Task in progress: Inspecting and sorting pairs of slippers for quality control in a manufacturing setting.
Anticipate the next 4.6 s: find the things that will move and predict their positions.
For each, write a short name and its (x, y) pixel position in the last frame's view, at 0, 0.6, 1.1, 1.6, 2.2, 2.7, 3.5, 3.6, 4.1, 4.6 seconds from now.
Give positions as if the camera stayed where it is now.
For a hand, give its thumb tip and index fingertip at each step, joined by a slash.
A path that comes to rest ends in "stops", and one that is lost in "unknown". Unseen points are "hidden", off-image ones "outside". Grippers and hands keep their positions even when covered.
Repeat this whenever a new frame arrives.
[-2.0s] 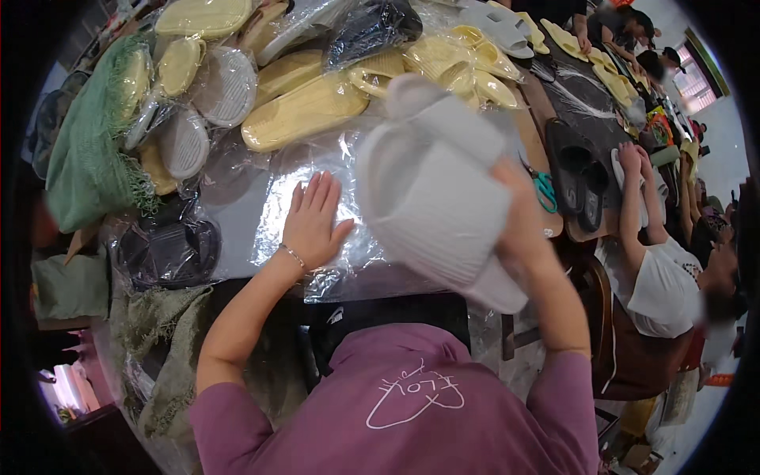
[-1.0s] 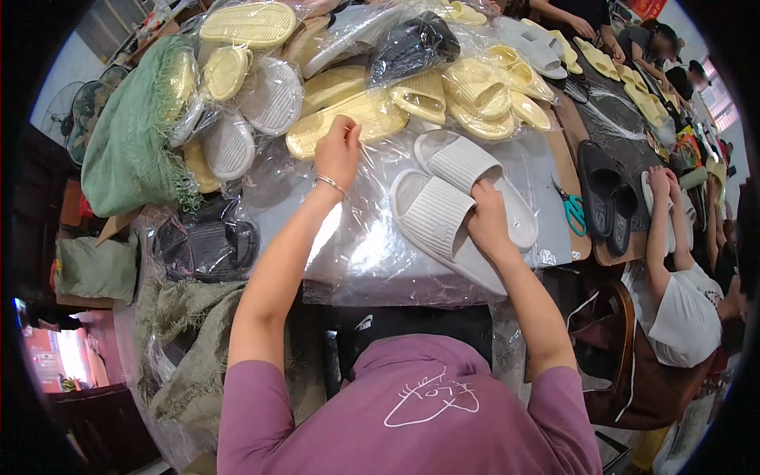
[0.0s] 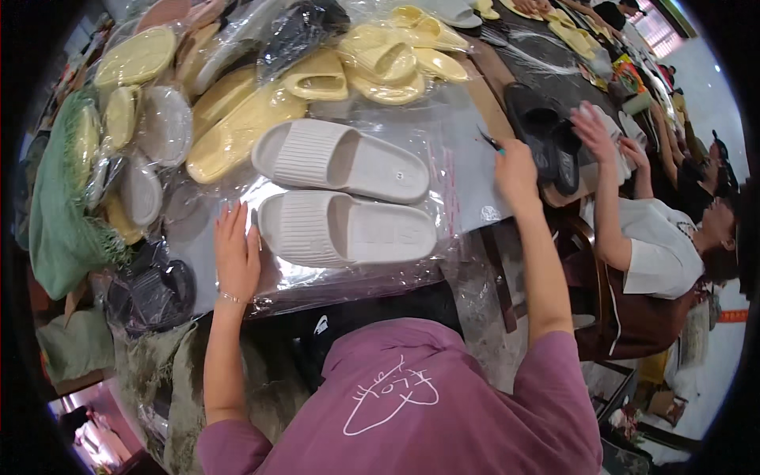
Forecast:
teal-handled scissors: (499, 147) (501, 152) (421, 217) (408, 229) (477, 143) (490, 149) stops
left hand: (249, 232)/(244, 202) (338, 232)/(332, 218) (340, 232)/(342, 221) (346, 232)/(350, 226) (347, 220)/(348, 218) (317, 225)/(310, 203) (326, 218)/(311, 172) (325, 219)/(312, 172) (331, 222)/(318, 170) (332, 191)/(326, 149)
right hand: (495, 153)/(497, 140) (515, 169)/(519, 157) (426, 244)/(440, 218) (411, 255)/(431, 228) (470, 159)/(481, 155) (325, 215)/(322, 210) (501, 258)/(499, 256) (494, 241)/(492, 238) (473, 281)/(466, 278) (401, 173)/(403, 171)

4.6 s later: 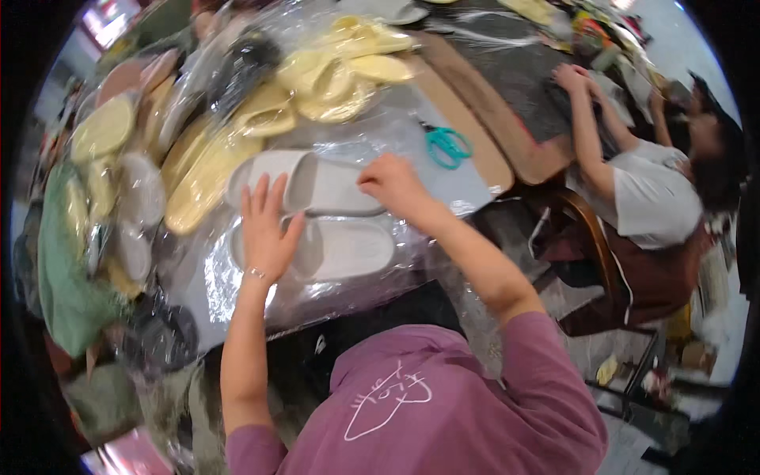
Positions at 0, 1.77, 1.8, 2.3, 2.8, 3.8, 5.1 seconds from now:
light grey ribbed slipper: (309, 183) (309, 183) (309, 183) (298, 181) (433, 187) (271, 215) (509, 99)
light grey ribbed slipper: (315, 248) (315, 248) (315, 248) (315, 248) (313, 229) hidden (507, 106)
left hand: (297, 219)/(281, 181) (292, 217)/(278, 180) (293, 218)/(279, 180) (294, 260)/(253, 228) (293, 246)/(251, 207) (226, 252)/(268, 198) (296, 272)/(282, 235)
right hand: (362, 187)/(364, 184) (467, 211)/(472, 204) (467, 213)/(471, 205) (266, 195)/(277, 196) (506, 207)/(504, 205) (362, 260)/(376, 260) (525, 119)/(537, 113)

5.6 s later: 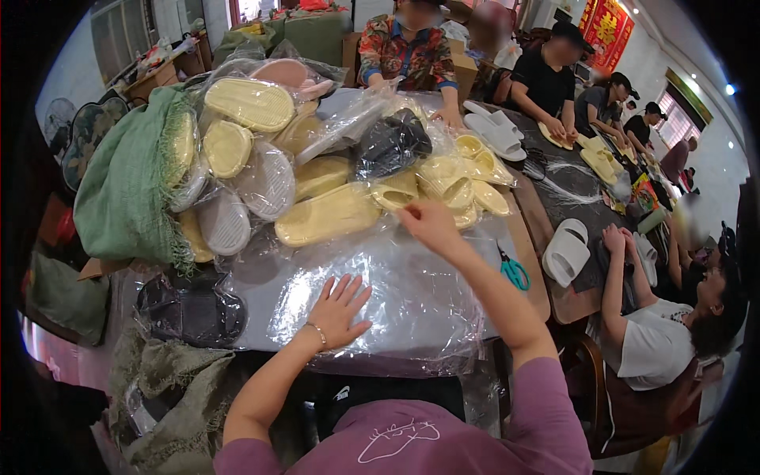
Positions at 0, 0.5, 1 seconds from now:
black slippers in clear plastic bag: (391, 144) (392, 143) (447, 158)
right hand: (400, 215)/(406, 210) (392, 150)/(391, 164) (462, 194)/(460, 193)

